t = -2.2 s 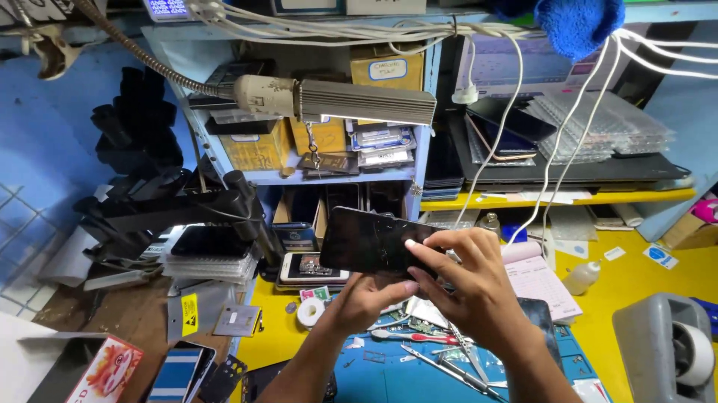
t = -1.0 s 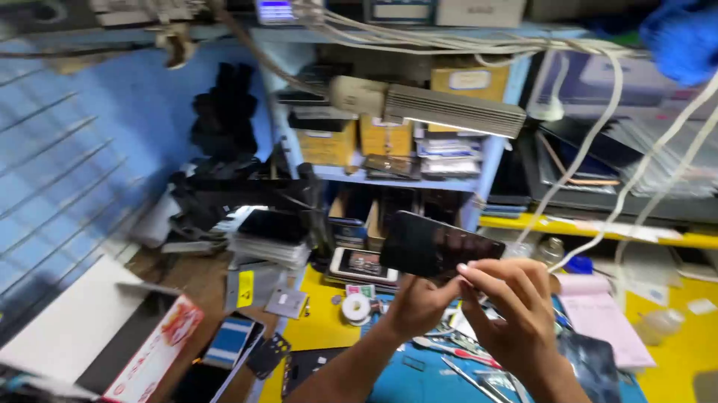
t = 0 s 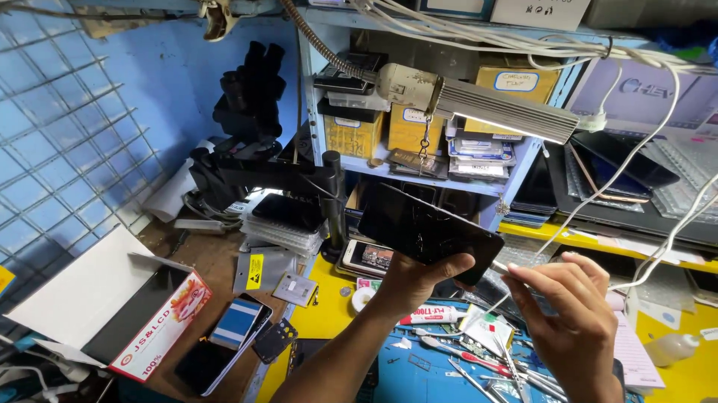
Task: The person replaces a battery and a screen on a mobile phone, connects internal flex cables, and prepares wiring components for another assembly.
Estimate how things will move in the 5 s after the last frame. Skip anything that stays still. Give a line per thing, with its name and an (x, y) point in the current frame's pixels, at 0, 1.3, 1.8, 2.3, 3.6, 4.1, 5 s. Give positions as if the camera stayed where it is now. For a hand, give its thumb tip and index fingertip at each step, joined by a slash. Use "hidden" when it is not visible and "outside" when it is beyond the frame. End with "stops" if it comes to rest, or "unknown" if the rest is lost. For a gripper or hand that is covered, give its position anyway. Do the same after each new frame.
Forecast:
black phone with cracked screen and open back: (431, 232) (431, 235) (432, 235) (430, 236) (432, 240) (422, 244) (384, 241)
white charging cable: (673, 233) (671, 231) (673, 229) (673, 229) (675, 234) (681, 227) (662, 243)
left hand: (467, 262)/(465, 238) (469, 274)/(470, 256) (468, 264)/(467, 251) (468, 271)/(469, 257) (472, 280)/(472, 261) (467, 282)/(461, 259) (437, 267)/(421, 233)
right hand: (507, 282)/(513, 269) (505, 287)/(511, 275) (505, 288)/(510, 276) (505, 291)/(511, 277) (501, 293)/(511, 278) (507, 292)/(512, 285) (510, 295)/(517, 285)

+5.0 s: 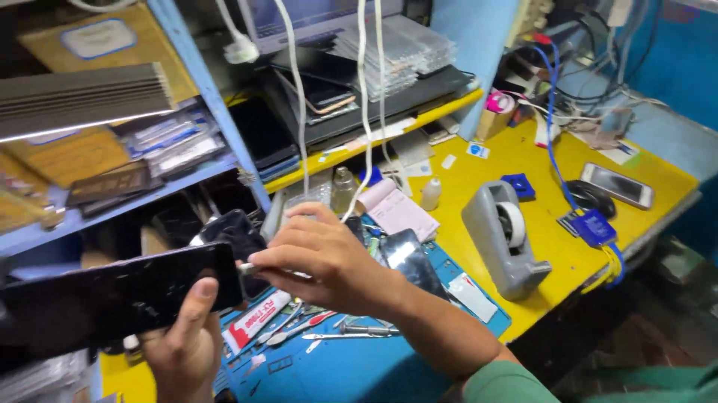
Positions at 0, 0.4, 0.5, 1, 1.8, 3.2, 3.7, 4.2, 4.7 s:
black phone with cracked screen and open back: (118, 300) (167, 280) (162, 279) (175, 276) (184, 274) (287, 358) (299, 390) outside outside
white charging cable: (367, 129) (361, 128) (361, 125) (363, 130) (353, 133) (363, 206) stops
left hand: (206, 277)/(167, 255) (222, 275)/(204, 255) (221, 278)/(211, 260) (228, 278)/(240, 268) (235, 280)/(252, 277) (289, 361)/(302, 336) (306, 393)/(320, 366) outside/(332, 393) outside/(319, 384)
right hand: (260, 269)/(252, 260) (256, 283)/(250, 271) (258, 283)/(251, 271) (263, 291)/(253, 271) (270, 289)/(250, 273) (323, 392)/(313, 374) (345, 370)/(341, 363) (327, 402)/(325, 392) outside/(318, 397)

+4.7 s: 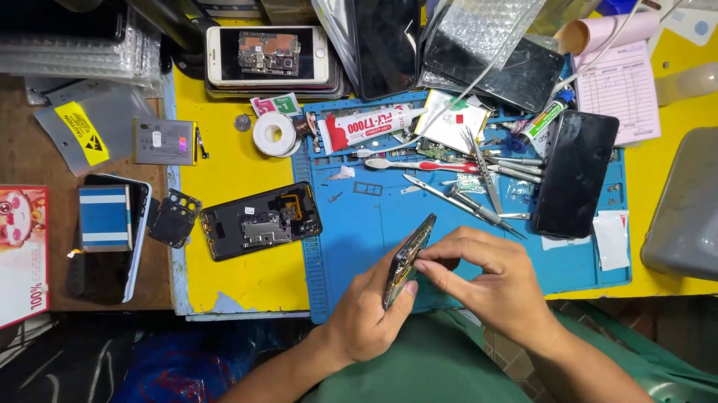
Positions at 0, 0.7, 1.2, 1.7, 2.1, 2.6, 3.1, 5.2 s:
black phone with cracked screen and open back: (408, 260) (387, 257) (408, 248) (431, 238) (451, 269) (454, 265) (471, 268) hidden
gray tape dispenser: (687, 204) (687, 204) (687, 204) (687, 204) (687, 204) (687, 204) (687, 204) outside
left hand: (413, 284)/(414, 236) (389, 283)/(377, 250) unknown
right hand: (420, 270)/(418, 257) (436, 269)/(435, 261) unknown

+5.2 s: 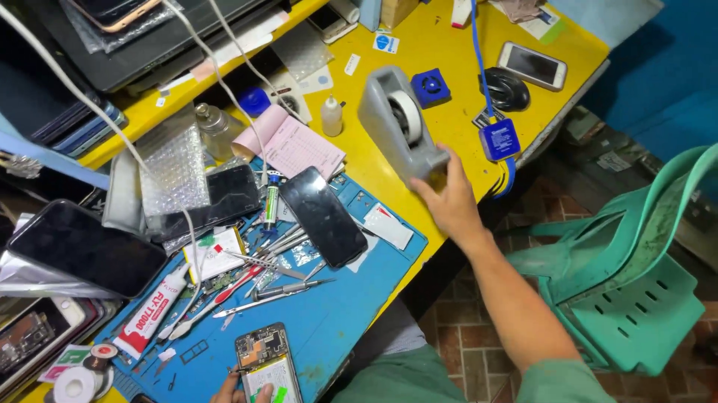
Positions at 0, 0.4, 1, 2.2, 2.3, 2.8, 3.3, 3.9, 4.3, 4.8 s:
gray tape dispenser: (401, 125) (376, 111) stops
blue and yellow multi-lead power cable with blue box: (500, 141) (476, 147) (470, 185) (319, 260) (334, 257) (242, 305) (205, 325) (210, 322) (219, 315) (314, 272)
right hand: (411, 183)/(435, 147) (464, 155)/(503, 140) (455, 224)/(470, 217) (376, 246)/(372, 248) (381, 265)/(390, 281) (304, 341)/(299, 334) (298, 368)/(293, 358) (305, 364)/(305, 356) (301, 373)/(298, 364) (356, 368)/(353, 373)

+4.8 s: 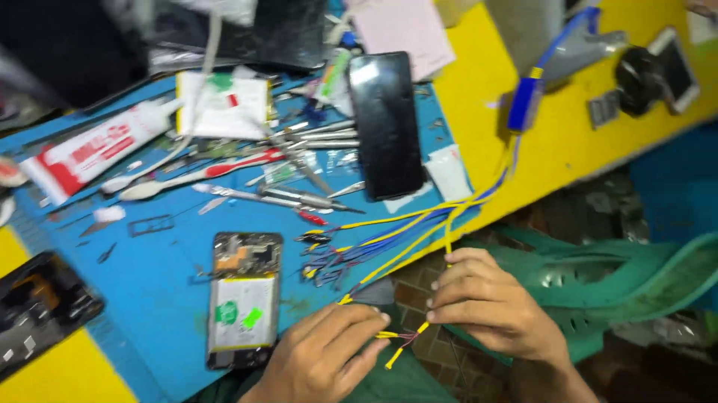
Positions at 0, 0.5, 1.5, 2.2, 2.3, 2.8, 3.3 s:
blue and yellow multi-lead power cable with blue box: (477, 199) (491, 193) (498, 192) (488, 195) (486, 196) (480, 194) (477, 192)
left hand: (388, 345)/(389, 323) (425, 343)/(428, 330) (435, 351)/(440, 341) (391, 310)/(391, 301) (390, 309)/(392, 287) (396, 312)/(392, 305) (396, 312)/(393, 299)
right hand: (446, 318)/(429, 319) (440, 307)/(434, 298) (554, 243)/(557, 230) (413, 297)/(403, 279) (411, 299)/(399, 284) (406, 303)/(394, 293) (430, 318)/(419, 283)

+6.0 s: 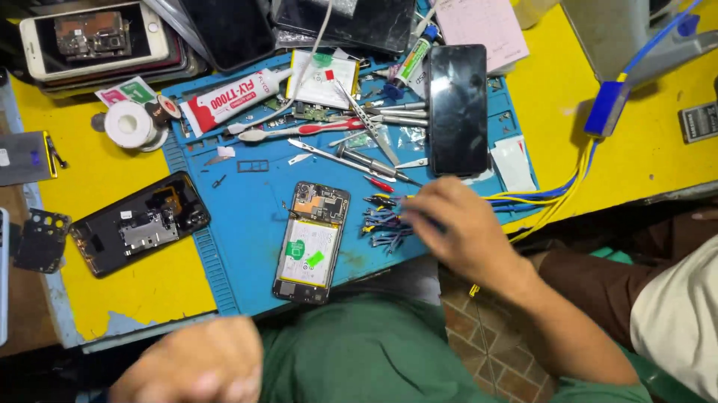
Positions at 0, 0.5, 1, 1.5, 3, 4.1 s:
blue and yellow multi-lead power cable with blue box: (561, 193) (570, 203) (576, 184) (575, 175) (574, 179) (585, 191)
left hand: (172, 392)/(216, 381) (417, 283)/(422, 270) (482, 277)/(483, 259) (480, 293)/(485, 275) (444, 304)/(446, 285) (451, 268)/(454, 257)
right hand: (405, 217)/(405, 201) (452, 240)/(450, 233) (486, 278)/(488, 267) (498, 282)/(513, 274) (460, 250)/(454, 235) (472, 269)/(470, 261)

